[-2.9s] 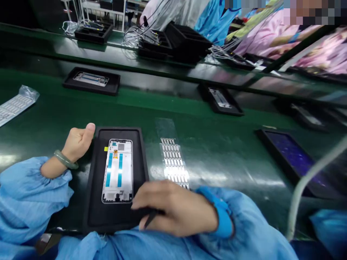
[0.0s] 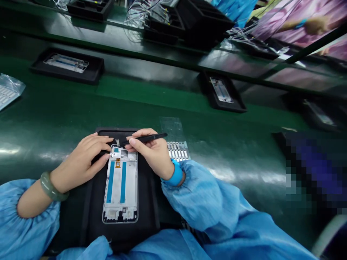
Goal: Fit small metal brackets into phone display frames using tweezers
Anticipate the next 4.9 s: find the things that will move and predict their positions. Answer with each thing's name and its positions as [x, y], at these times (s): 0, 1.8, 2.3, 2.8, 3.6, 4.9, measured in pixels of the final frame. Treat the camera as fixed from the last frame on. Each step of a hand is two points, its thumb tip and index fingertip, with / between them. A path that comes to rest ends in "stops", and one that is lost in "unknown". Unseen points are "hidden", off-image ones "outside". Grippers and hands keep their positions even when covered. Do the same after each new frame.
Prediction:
right hand: [131, 140]/[135, 136] [126, 137]/[128, 139] unknown

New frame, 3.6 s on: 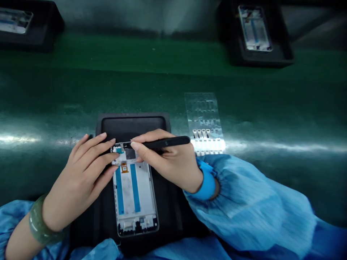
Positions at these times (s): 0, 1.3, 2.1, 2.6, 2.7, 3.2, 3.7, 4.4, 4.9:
black tweezers: [158, 144] [157, 144] [165, 126] [155, 124] [157, 124] [156, 125] [155, 125] [155, 130] [150, 137]
left hand: [111, 167]/[120, 157] [112, 167]/[121, 155] [114, 164]/[123, 151] [115, 166]/[124, 150] stops
right hand: [134, 144]/[133, 143] [134, 144]/[133, 142] [132, 138]/[136, 129] [130, 132]/[137, 127] [128, 134]/[136, 127] [127, 136]/[135, 127] [127, 136]/[135, 129] [128, 138]/[136, 133] [126, 144]/[133, 139]

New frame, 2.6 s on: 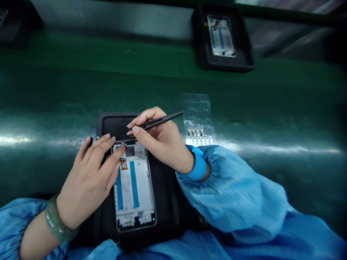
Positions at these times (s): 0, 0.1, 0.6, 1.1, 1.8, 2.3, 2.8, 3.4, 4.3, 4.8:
black tweezers: [155, 123] [157, 123] [156, 123] [155, 124] [155, 128] [150, 135] [149, 135] [150, 134] [148, 140] [146, 139]
right hand: [131, 130]/[137, 126] [129, 132]/[137, 125] [129, 133]/[136, 126] [129, 134]/[136, 127] [129, 136]/[137, 131] [127, 141]/[133, 136] [126, 140]/[131, 136] [126, 140]/[131, 135] [129, 142]/[131, 141] [129, 139]/[129, 140]

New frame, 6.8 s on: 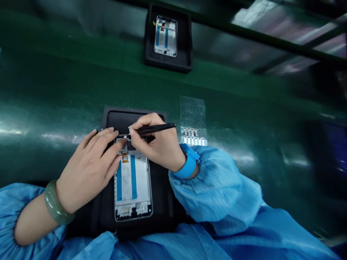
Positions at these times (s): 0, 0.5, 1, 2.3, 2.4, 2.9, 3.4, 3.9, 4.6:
black tray with phone display frame: [134, 173] [134, 173] [136, 172] outside stops
black tray with phone display frame: [168, 38] [168, 38] [168, 38] [142, 24] [141, 23] [140, 48] [128, 188] [133, 179] [133, 179]
black tweezers: [151, 129] [147, 129] [154, 110] [147, 43] [146, 38] [151, 74] outside [241, 141] [257, 156]
small metal bracket: hidden hidden hidden hidden hidden hidden hidden [203, 143] [200, 164]
right hand: [133, 131]/[134, 131] [130, 130]/[132, 131] [146, 115]/[151, 110] unknown

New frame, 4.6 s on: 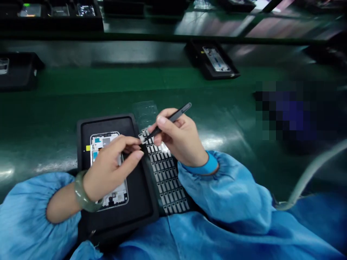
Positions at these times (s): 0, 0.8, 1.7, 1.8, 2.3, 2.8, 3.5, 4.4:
black tweezers: [167, 122] [116, 113] [109, 120] [109, 121] [109, 114] [107, 119] stops
small metal bracket: [142, 139] [96, 131] [92, 139] [91, 139] [91, 133] [93, 138] stops
left hand: [140, 154]/[143, 147] [88, 148]/[91, 136] [89, 144]/[91, 144] [88, 144]/[91, 146] [90, 149]/[89, 145] [90, 151]/[89, 148] [89, 151]/[90, 147] [91, 152]/[96, 145]
right hand: [157, 116]/[158, 119] [100, 115]/[107, 117] [92, 127]/[98, 125] [92, 129]/[98, 126] [93, 121]/[101, 120] [92, 128]/[99, 125] [91, 128]/[98, 126] [92, 124]/[100, 123]

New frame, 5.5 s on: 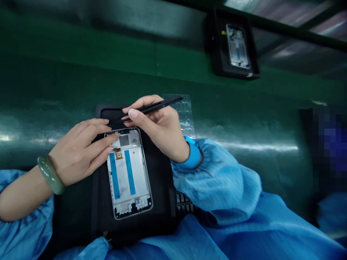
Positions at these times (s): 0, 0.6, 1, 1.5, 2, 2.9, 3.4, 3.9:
black tweezers: [152, 108] [148, 111] [147, 111] [149, 111] [151, 111] [149, 115] [147, 117] [146, 119]
right hand: [129, 111]/[133, 108] [125, 117]/[128, 114] [124, 118]/[128, 115] [124, 118]/[129, 115] [125, 118]/[130, 113] [123, 123]/[127, 120] [123, 123]/[128, 121] [123, 125]/[126, 123]

